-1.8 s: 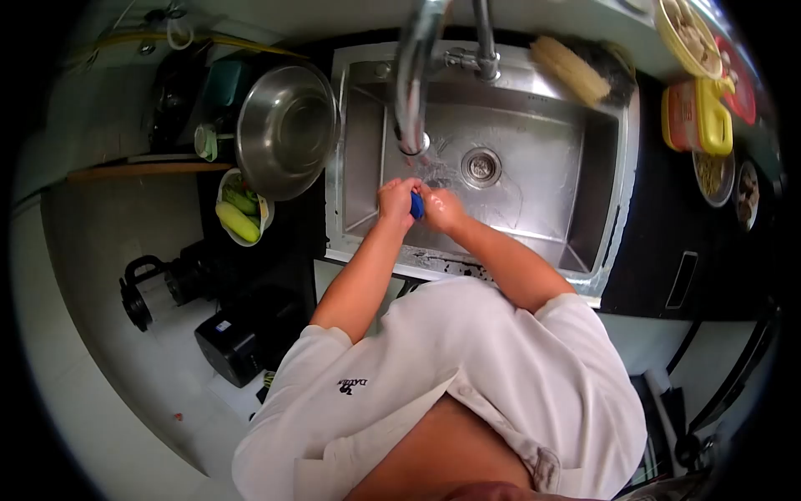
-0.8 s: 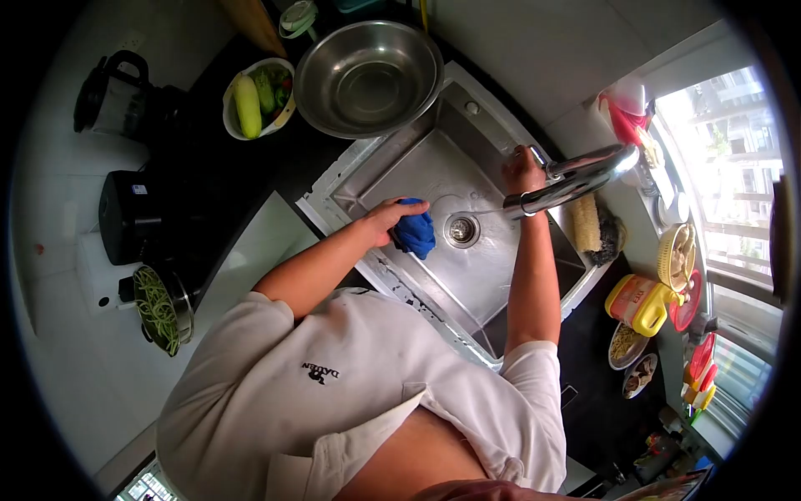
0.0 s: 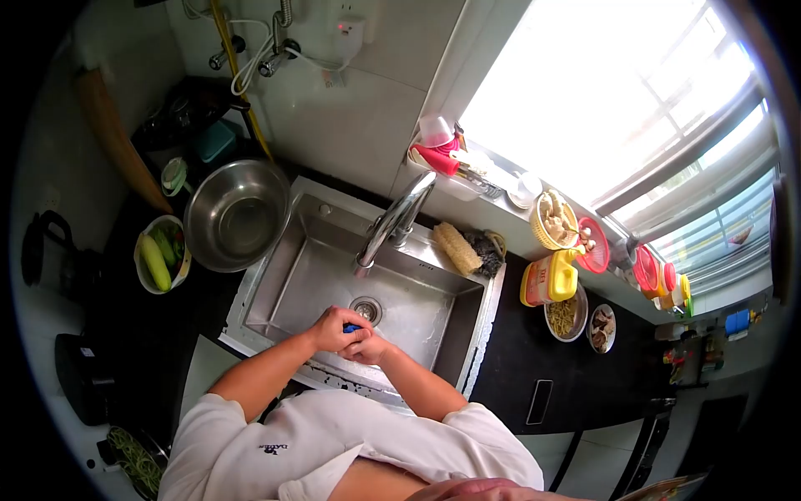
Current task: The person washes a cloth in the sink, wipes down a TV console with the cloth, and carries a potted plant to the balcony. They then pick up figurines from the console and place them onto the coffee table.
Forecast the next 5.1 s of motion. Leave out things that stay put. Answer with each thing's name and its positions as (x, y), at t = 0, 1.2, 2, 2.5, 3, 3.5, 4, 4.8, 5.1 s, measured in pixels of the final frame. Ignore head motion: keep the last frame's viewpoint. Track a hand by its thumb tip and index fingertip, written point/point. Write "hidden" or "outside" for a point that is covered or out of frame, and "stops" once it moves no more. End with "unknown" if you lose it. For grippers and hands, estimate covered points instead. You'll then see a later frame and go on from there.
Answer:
blue and gray cleaning cloth: (352, 329) (345, 338) (358, 374) (406, 482) outside outside outside hidden hidden
left hand: (366, 331)/(370, 328) (348, 319)/(358, 328) (356, 391)/(348, 373) (409, 450)/(418, 438) outside outside outside unknown
right hand: (342, 351)/(342, 337) (344, 353)/(355, 317) (346, 381)/(354, 365) outside/(428, 495) outside outside outside unknown

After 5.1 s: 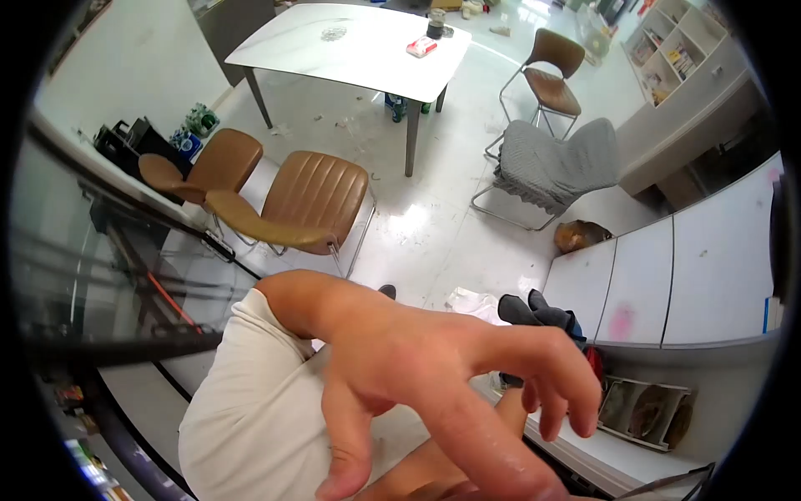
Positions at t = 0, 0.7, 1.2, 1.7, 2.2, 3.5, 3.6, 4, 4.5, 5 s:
blue and gray cleaning cloth: (543, 321) (571, 168) (557, 69) (561, 51) (561, 9) outside outside outside outside outside
left hand: (344, 481)/(491, 494) (541, 50)/(560, 40) (481, 64)/(470, 61) (505, 26)/(501, 28) (513, 7)/(508, 8) outside/(483, 1) outside/(487, 2) outside outside outside
right hand: (523, 318)/(525, 298) (573, 154)/(568, 152) (562, 62)/(556, 61) (557, 45)/(554, 47) (552, 5)/(554, 6) outside outside outside outside outside

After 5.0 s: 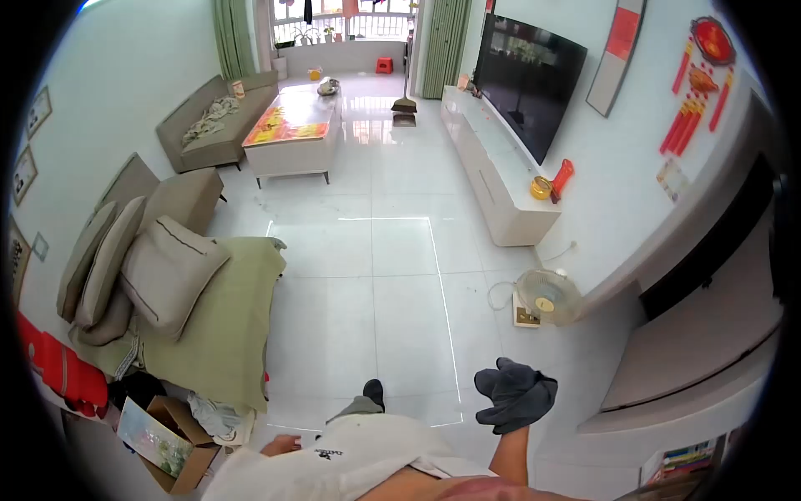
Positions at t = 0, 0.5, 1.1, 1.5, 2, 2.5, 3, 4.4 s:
blue and gray cleaning cloth: (516, 396) (503, 257) (472, 131) (460, 104) (461, 86) (454, 75) (461, 77) (455, 54)
left hand: (300, 436)/(299, 439) (312, 274)/(309, 276) (340, 244)/(339, 250) (343, 158)/(342, 160) (369, 142)/(368, 144) (376, 117)/(375, 120) (392, 79)/(391, 81) (408, 63)/(406, 63)
right hand: (533, 375)/(517, 369) (513, 243)/(500, 240) (478, 124)/(470, 124) (470, 102)/(463, 97) (468, 84)/(461, 81) (459, 73)/(454, 72) (468, 75)/(463, 74) (460, 53)/(459, 54)

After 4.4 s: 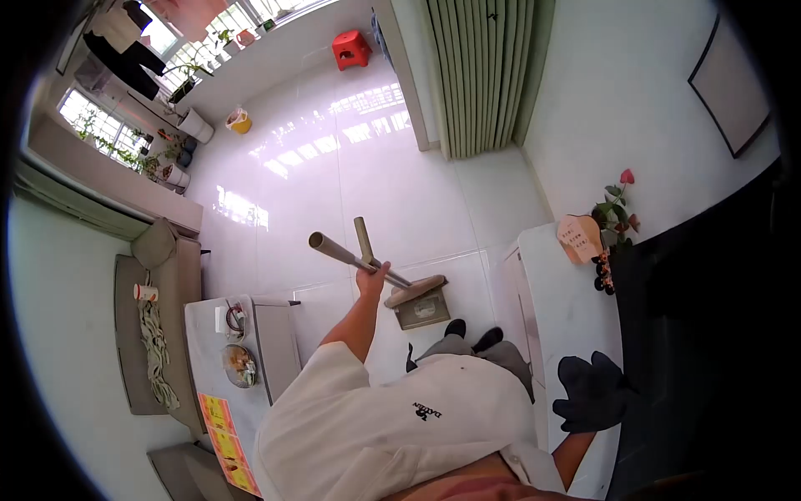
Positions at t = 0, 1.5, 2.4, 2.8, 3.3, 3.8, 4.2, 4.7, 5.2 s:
blue and gray cleaning cloth: (593, 393) (574, 301) (564, 345) (568, 299) (570, 312) (554, 257) (562, 289) (572, 324) (574, 332)
brown broom and dustpan set: (413, 293) (378, 258) (378, 258) hidden hidden hidden hidden hidden hidden
peach decorative plaque with calligraphy: (579, 238) (579, 238) (579, 238) (579, 238) (585, 238) (536, 193) (538, 204) (544, 237) (548, 260)
left hand: (386, 264)/(377, 264) (330, 226)/(316, 232) (490, 245)/(495, 236) (566, 236)/(573, 216) (573, 225)/(575, 220) (520, 188)/(523, 179) (522, 196)/(525, 189) (532, 225)/(535, 219) (537, 247)/(542, 242)
right hand: (623, 351)/(615, 329) (575, 283)/(575, 289) (570, 336)/(586, 347) (552, 286)/(571, 283) (571, 300)/(591, 306) (531, 244)/(551, 234) (554, 285)/(574, 281) (585, 306)/(598, 309) (579, 241)/(579, 236)

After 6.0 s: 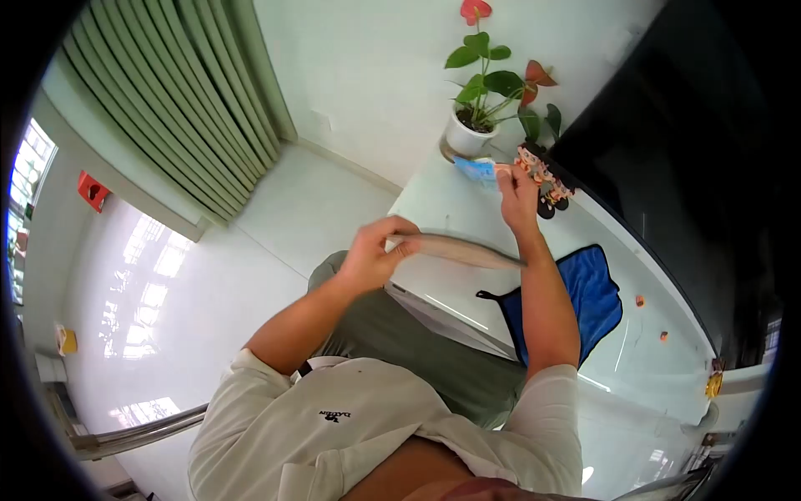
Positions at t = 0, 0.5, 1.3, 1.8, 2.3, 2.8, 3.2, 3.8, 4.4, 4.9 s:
peach decorative plaque with calligraphy: (456, 250) (446, 253) (450, 247) (452, 243) (460, 242) (466, 238) stops
colorful paper coupons: (479, 170) (468, 198) (448, 194) (480, 200) (579, 259) (588, 305) (566, 357) (556, 364) stops
left hand: (417, 247)/(418, 234) (402, 250)/(402, 235) (409, 239)/(405, 226) (411, 235)/(408, 221) (420, 235)/(419, 205) (479, 348)/(502, 305) (533, 333)/(543, 325) (528, 341)/(535, 331) (528, 338)/(534, 328) (525, 336)/(530, 326)
right hand: (500, 172)/(498, 174) (504, 177)/(494, 176) (474, 179)/(480, 173) (492, 184)/(490, 178) (598, 277)/(598, 273) (610, 330)/(610, 324) (580, 377)/(584, 371) (572, 384)/(571, 383) (568, 389)/(567, 383) (569, 391)/(569, 382)

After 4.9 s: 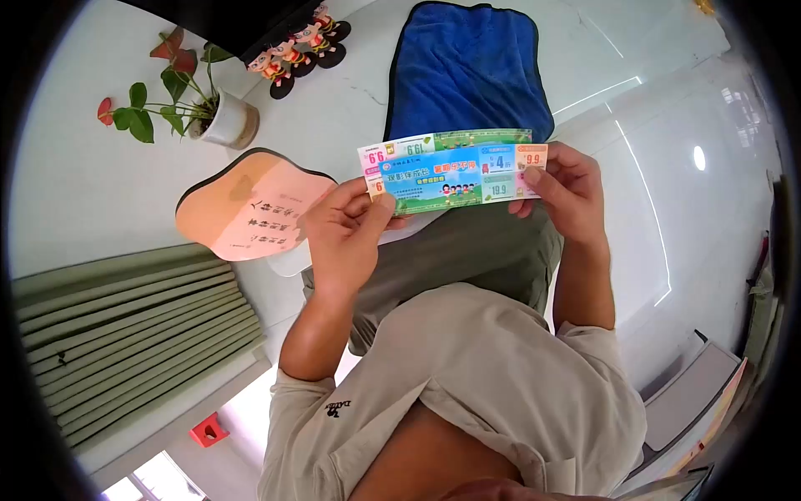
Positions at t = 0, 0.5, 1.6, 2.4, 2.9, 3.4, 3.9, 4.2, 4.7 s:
left hand: (387, 196)/(387, 177) (379, 195)/(382, 177) (377, 198)/(383, 187) stops
right hand: (530, 172)/(519, 162) (533, 164)/(511, 157) (527, 162)/(512, 153) (527, 167)/(514, 154) (529, 166)/(517, 158) (536, 166)/(521, 155) (542, 166)/(521, 158) stops

